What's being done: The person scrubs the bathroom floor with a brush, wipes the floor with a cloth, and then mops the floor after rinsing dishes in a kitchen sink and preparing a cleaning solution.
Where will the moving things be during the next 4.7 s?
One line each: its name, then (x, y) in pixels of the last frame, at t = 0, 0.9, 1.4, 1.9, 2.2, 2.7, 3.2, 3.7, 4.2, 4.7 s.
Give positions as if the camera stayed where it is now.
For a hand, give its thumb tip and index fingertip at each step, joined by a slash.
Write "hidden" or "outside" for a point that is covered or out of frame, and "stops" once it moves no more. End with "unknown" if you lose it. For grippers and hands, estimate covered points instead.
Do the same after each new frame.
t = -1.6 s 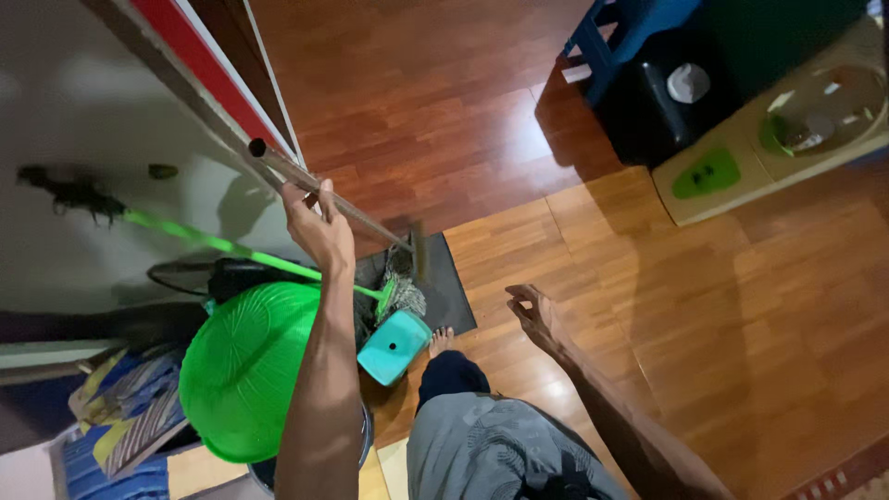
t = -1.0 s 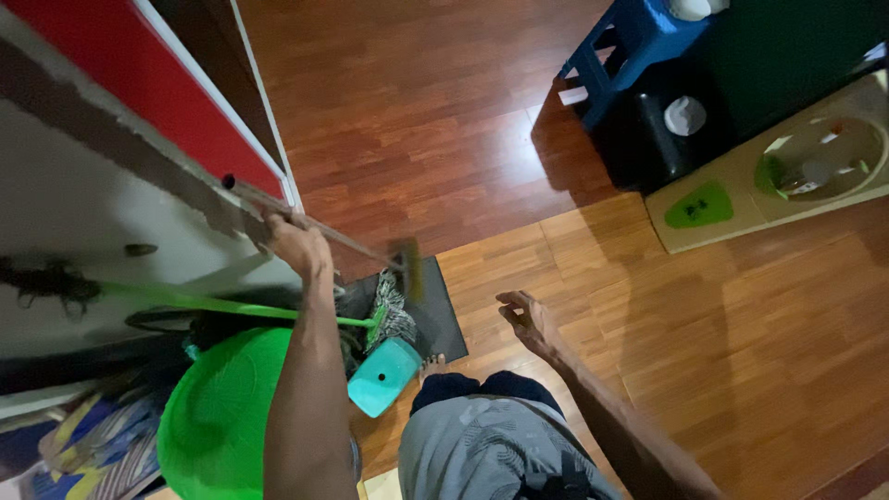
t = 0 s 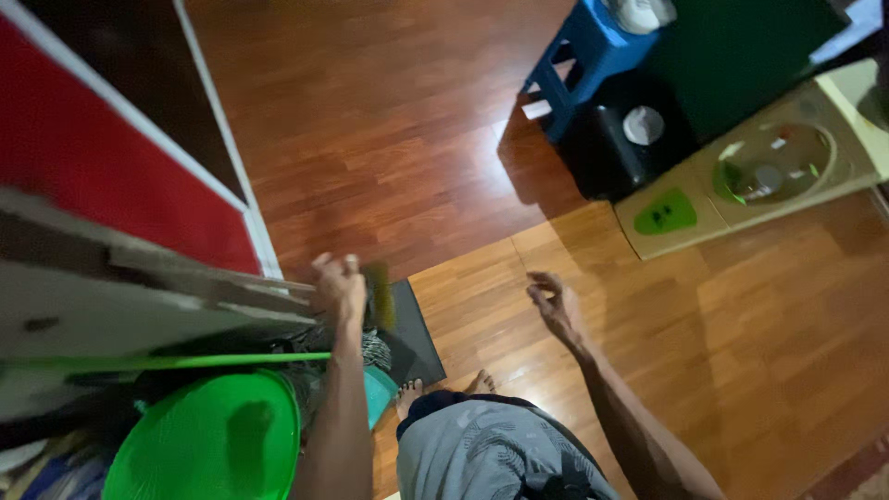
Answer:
left hand: (346, 264)/(324, 265) (634, 220)/(628, 217) (741, 246)/(736, 244) (882, 250)/(875, 251) outside outside outside outside outside outside
right hand: (531, 289)/(532, 274) (772, 303)/(772, 291) (857, 355)/(855, 346) outside outside outside outside outside outside outside

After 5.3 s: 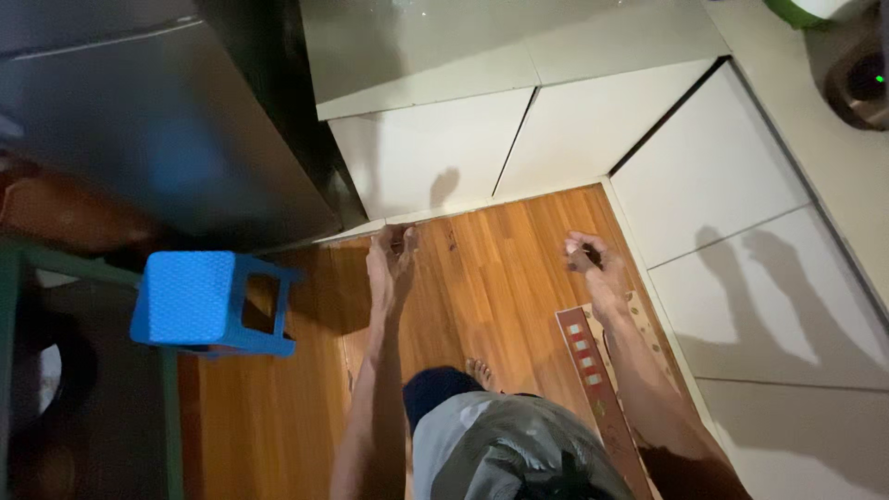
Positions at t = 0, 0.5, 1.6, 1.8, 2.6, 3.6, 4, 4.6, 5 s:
clear plastic spray bottle: hidden hidden outside outside outside outside outside (406, 35) (453, 145)
white trigger spray head with tube: hidden hidden outside outside outside outside outside (371, 5) (427, 124)
left hand: (409, 228)/(407, 229) (418, 126)/(417, 131) outside outside outside outside outside (394, 8)/(364, 38) (444, 117)/(409, 158)
right hand: (571, 244)/(570, 236) (557, 142)/(557, 137) outside outside outside outside outside (412, 10)/(394, 20) (451, 115)/(427, 125)

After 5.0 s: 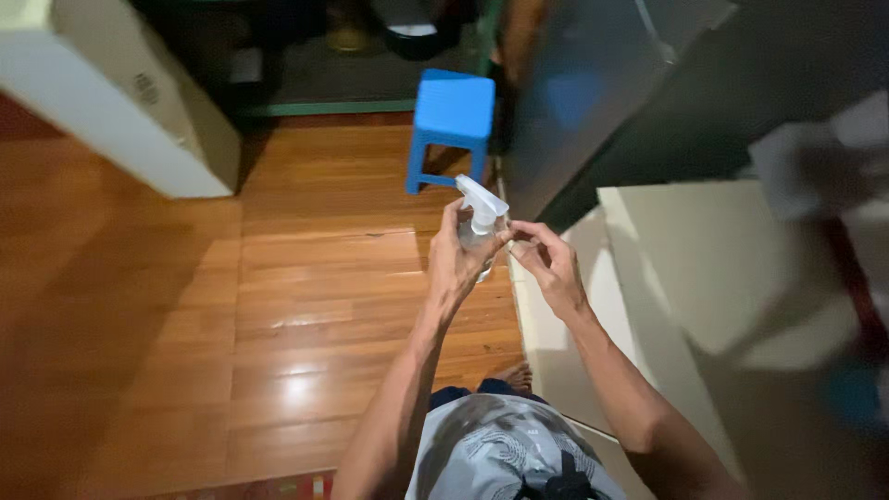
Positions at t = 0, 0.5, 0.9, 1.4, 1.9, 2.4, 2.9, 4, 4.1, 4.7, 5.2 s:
clear plastic spray bottle: (479, 247) (299, 315) (159, 380) outside outside outside outside outside outside outside outside
white trigger spray head with tube: (482, 200) (287, 292) (104, 362) outside outside outside outside outside outside outside outside
left hand: (508, 236)/(468, 201) (332, 316)/(273, 276) (212, 361)/(108, 358) outside outside outside outside outside outside outside outside
right hand: (515, 248)/(511, 227) (296, 317)/(299, 292) (128, 387)/(124, 366) outside outside outside outside outside outside outside outside

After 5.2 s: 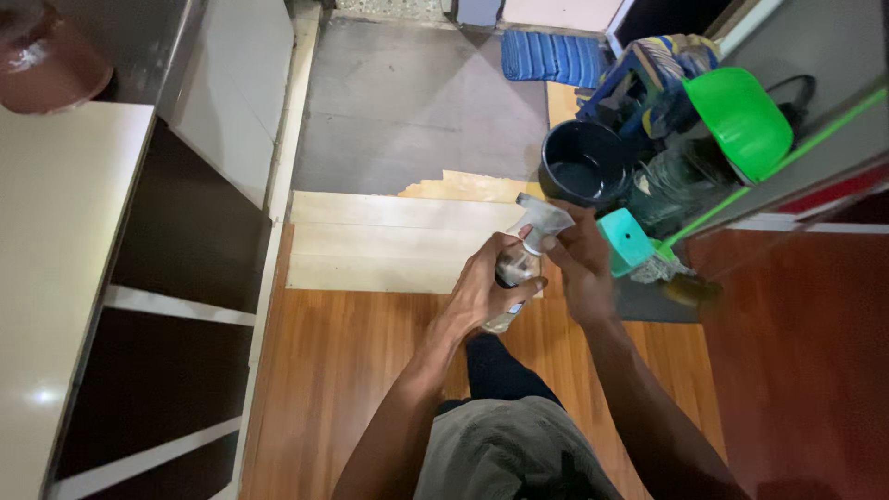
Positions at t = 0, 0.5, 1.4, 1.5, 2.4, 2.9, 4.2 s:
clear plastic spray bottle: (511, 283) (518, 110) outside outside outside outside outside
white trigger spray head with tube: (543, 218) (540, 53) outside outside outside outside outside
left hand: (545, 287)/(515, 241) (545, 114)/(513, 86) outside outside outside outside outside
right hand: (542, 242)/(549, 205) (527, 68)/(537, 44) outside outside outside outside outside

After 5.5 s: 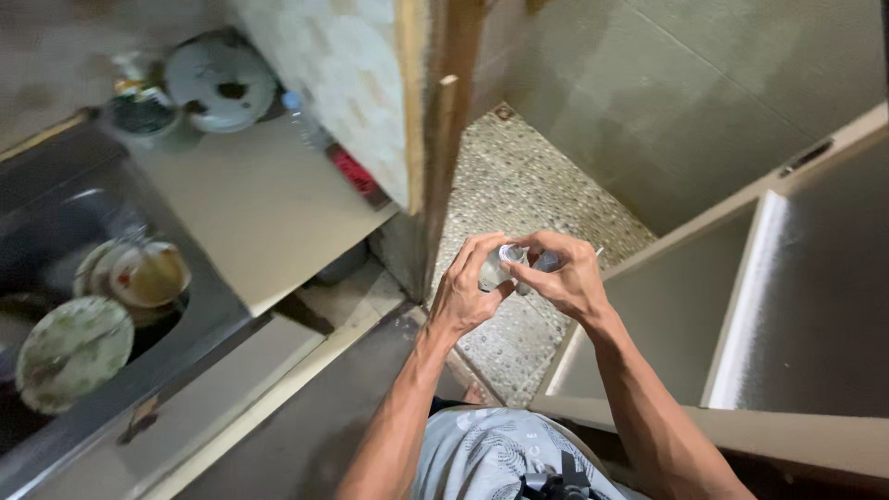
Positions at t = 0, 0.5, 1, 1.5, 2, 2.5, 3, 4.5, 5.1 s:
clear plastic spray bottle: (497, 269) (301, 356) (76, 454) outside outside outside outside outside outside
white trigger spray head with tube: (543, 264) (358, 343) (149, 413) (31, 369) outside outside outside outside outside
left hand: (512, 283)/(507, 238) (322, 363)/(296, 321) (105, 460)/(51, 428) outside outside outside outside outside outside
right hand: (509, 264)/(524, 254) (325, 343)/(327, 313) (111, 428)/(115, 400) (1, 370)/outside outside outside outside outside outside

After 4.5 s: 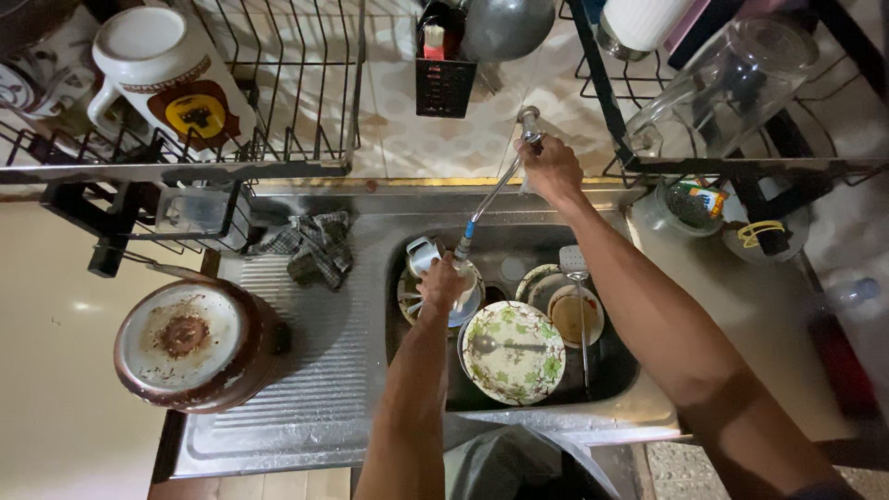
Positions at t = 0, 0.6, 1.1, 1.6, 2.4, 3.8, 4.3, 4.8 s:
clear plastic spray bottle: (456, 275) (457, 275) (457, 276) (456, 278) (456, 275) (451, 285) (467, 313) (468, 338)
white trigger spray head with tube: (533, 175) (533, 177) (534, 177) (533, 176) (533, 175) (533, 200) (545, 298) (567, 347)
left hand: (466, 278)/(454, 256) (466, 279)/(453, 255) (469, 284)/(452, 255) (469, 284)/(454, 259) (467, 284)/(454, 259) (459, 297)/(450, 262) (487, 324)/(474, 289) (489, 351)/(478, 315)
right hand: (518, 145)/(528, 162) (518, 143)/(528, 156) (520, 145)/(529, 159) (518, 143)/(529, 164) (517, 142)/(534, 167) (539, 160)/(519, 174) (542, 267)/(523, 253) (564, 315)/(538, 289)

